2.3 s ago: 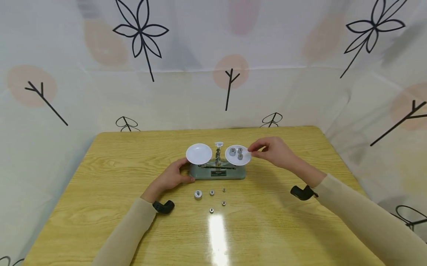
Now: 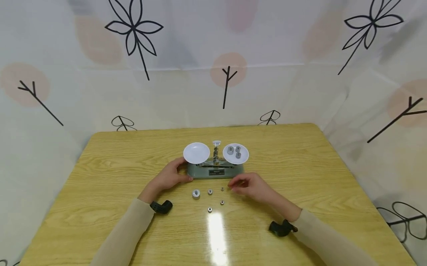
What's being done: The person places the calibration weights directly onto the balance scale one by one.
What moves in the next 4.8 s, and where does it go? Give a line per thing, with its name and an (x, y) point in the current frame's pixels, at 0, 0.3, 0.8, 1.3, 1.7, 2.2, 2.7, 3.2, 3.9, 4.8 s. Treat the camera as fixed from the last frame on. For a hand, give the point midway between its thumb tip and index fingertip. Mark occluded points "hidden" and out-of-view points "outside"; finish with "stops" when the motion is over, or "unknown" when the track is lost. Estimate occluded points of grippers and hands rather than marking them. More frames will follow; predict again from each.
tiny steel calibration weight: (222, 189) (222, 189) (222, 189) (222, 191) (222, 192) (224, 191) (226, 189) (230, 184) (240, 177) (250, 162)
right hand: (236, 189) (233, 192) (229, 191) (228, 195) (228, 194) (230, 193) (232, 190) (237, 185) (247, 177) (257, 163)

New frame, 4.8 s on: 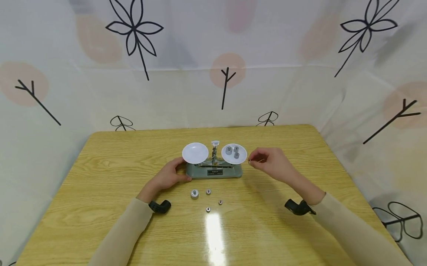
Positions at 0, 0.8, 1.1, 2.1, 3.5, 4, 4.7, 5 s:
tiny steel calibration weight: (249, 162) (244, 152) (240, 153) (238, 154) stops
right hand: (255, 163) (251, 154) (248, 154) (245, 156) (251, 149) (258, 151) (250, 163) (248, 163)

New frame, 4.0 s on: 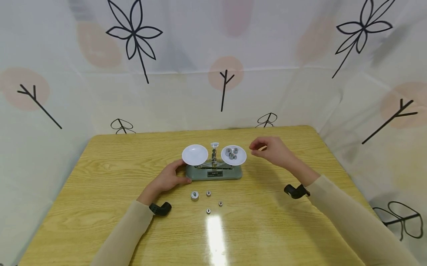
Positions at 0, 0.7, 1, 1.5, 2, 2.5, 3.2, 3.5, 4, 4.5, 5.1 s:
right hand: (257, 152) (250, 164) (247, 165) (240, 168) stops

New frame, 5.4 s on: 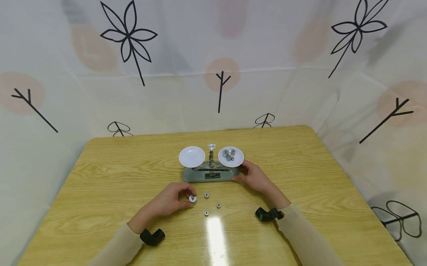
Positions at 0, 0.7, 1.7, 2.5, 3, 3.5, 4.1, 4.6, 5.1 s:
large steel calibration weight: (192, 199) (193, 197) (191, 194) (187, 189) (182, 182) (174, 172) (174, 164) (179, 159) (185, 155)
left hand: (200, 202) (201, 200) (199, 197) (195, 192) (190, 185) (182, 174) (181, 165) (187, 161) (192, 158)

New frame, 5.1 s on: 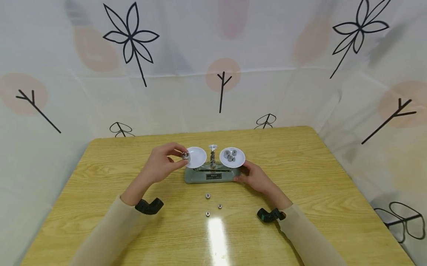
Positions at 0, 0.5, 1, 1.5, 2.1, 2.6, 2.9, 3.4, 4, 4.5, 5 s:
large steel calibration weight: (186, 156) (190, 157) (191, 157) (191, 158) (191, 158) (191, 158) (191, 158) (192, 161) stops
left hand: (193, 159) (198, 160) (199, 159) (199, 160) (199, 160) (199, 160) (199, 160) (199, 160) (191, 164) (191, 176) (198, 188)

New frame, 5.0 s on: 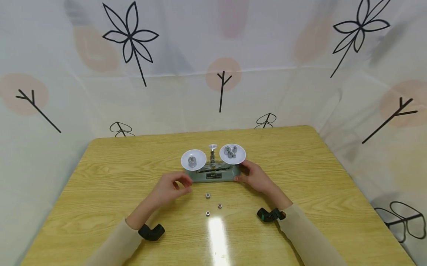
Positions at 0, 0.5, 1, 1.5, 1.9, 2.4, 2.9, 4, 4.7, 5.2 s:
small steel calibration weight: (207, 196) (207, 196) (207, 196) (207, 198) (207, 199) (207, 201) (207, 201) (204, 197) (197, 192) (193, 188)
left hand: (197, 188) (208, 193) (214, 196) (215, 200) (215, 201) (215, 202) (215, 203) (211, 199) (204, 195) (200, 190)

